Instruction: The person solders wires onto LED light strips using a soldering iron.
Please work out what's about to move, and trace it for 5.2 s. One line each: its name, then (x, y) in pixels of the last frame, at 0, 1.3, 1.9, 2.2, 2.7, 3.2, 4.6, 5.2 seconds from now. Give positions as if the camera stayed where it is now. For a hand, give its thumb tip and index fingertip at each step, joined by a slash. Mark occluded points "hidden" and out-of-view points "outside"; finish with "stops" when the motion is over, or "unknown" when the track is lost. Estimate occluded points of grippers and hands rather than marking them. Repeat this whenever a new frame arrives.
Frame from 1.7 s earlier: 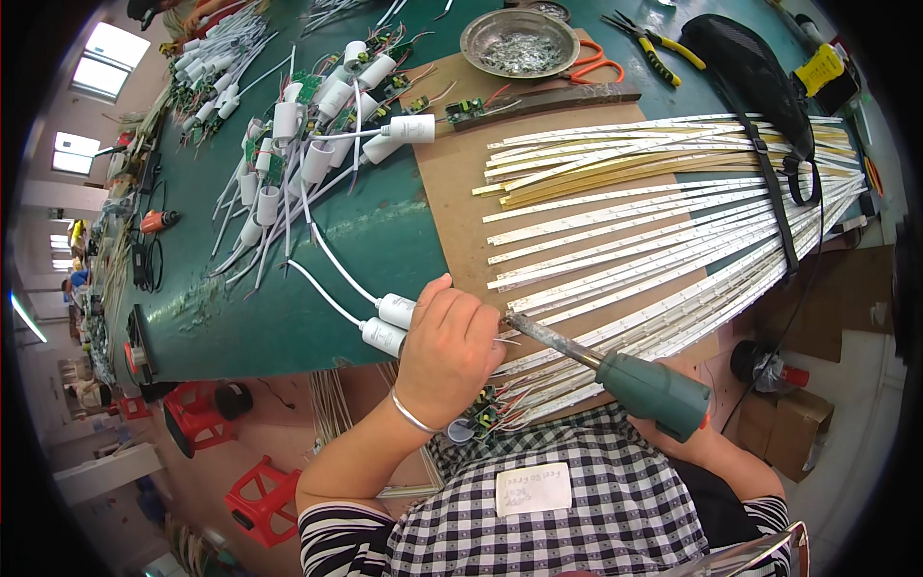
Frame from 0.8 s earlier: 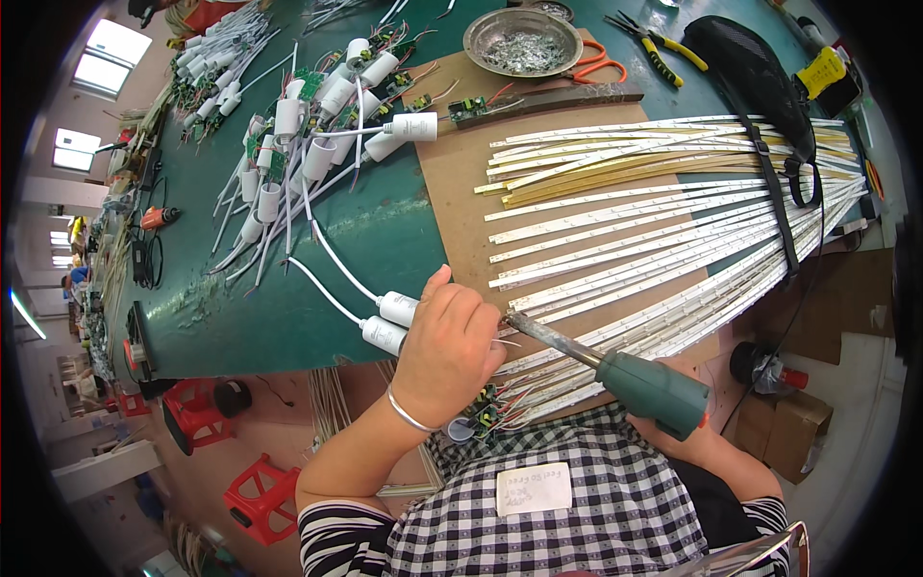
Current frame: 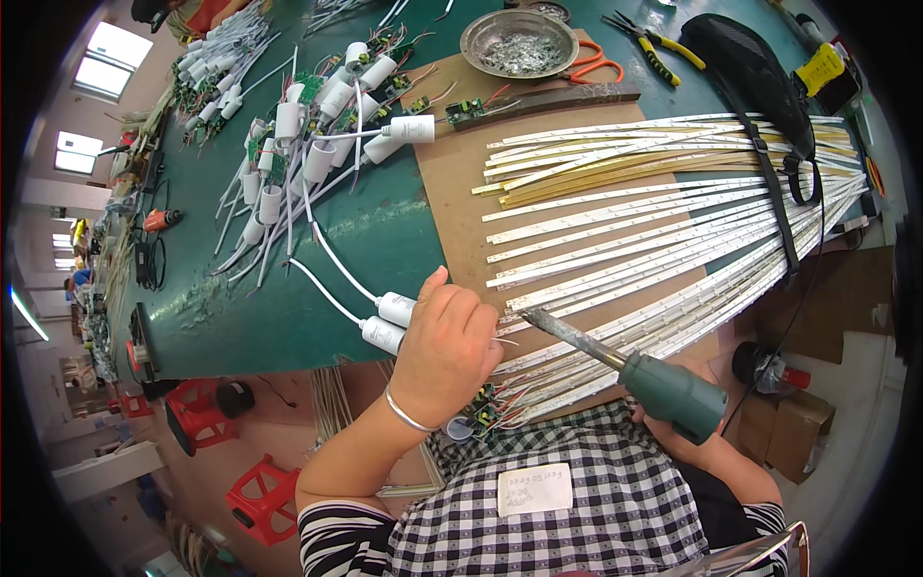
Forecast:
green soldering gun: (666, 392) (659, 392) (649, 392) (651, 391) (718, 365) (742, 320) (737, 285) (734, 296)
white end cap with cable and driver: (398, 309) (390, 309) (391, 309) (391, 307) (391, 310) (401, 338) hidden hidden
white end cap with cable and driver: (382, 335) (382, 335) (382, 335) (382, 335) (378, 337) (384, 361) hidden hidden
white end cap with cable and driver: (412, 128) (412, 128) (412, 128) (412, 128) (412, 128) (412, 128) (400, 136) (388, 149)
left hand: (483, 335)/(490, 325) (487, 330)/(490, 326) (488, 330)/(488, 328) (489, 329)/(489, 327) (487, 327)/(485, 326) (495, 356)/(492, 356) (493, 110)/(487, 101) (481, 119)/(474, 119)
right hand: (632, 423)/(630, 395) (635, 415)/(636, 390) (627, 420)/(634, 380) (628, 420)/(636, 380) (682, 390)/(682, 354) (720, 353)/(700, 310) (731, 317)/(703, 285) (724, 328)/(697, 290)

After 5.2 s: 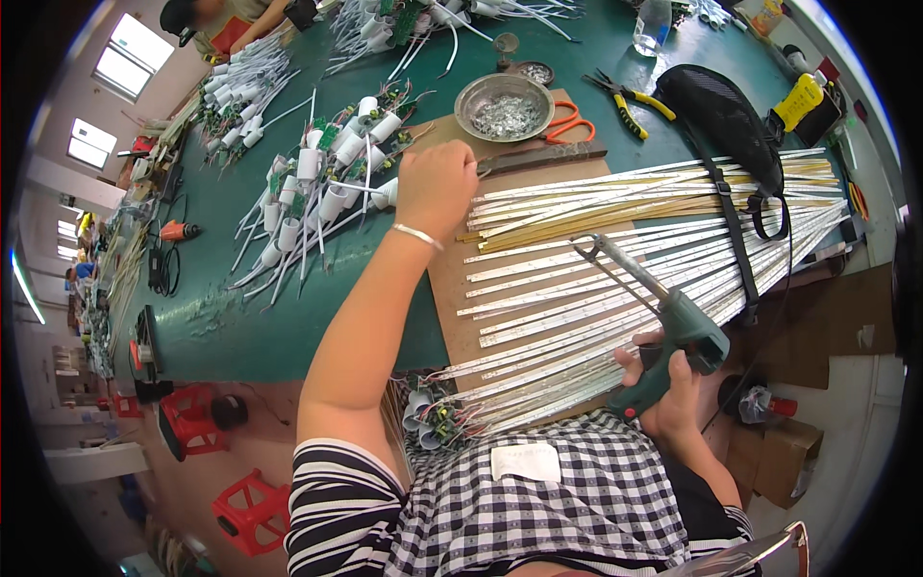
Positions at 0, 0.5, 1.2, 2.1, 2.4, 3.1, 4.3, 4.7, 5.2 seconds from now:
green soldering gun: (689, 326) (675, 360) (643, 399) (621, 397) (641, 400) (637, 406) (619, 403) (633, 403) (640, 408)
white end cap with cable and driver: (394, 192) (401, 302) stops
left hand: (473, 171)/(468, 170) (463, 353)/(471, 343) (469, 357)/(477, 350) (468, 361)/(479, 349) (469, 361)/(479, 348) (466, 359)/(477, 349) (469, 355)/(473, 349) stops
right hand: (678, 353)/(657, 322) (659, 389)/(630, 360) (618, 427)/(613, 398) (602, 422)/(600, 396) (611, 428)/(607, 401) (611, 434)/(611, 409) (603, 431)/(607, 386) (605, 435)/(613, 387) (614, 434)/(617, 402)

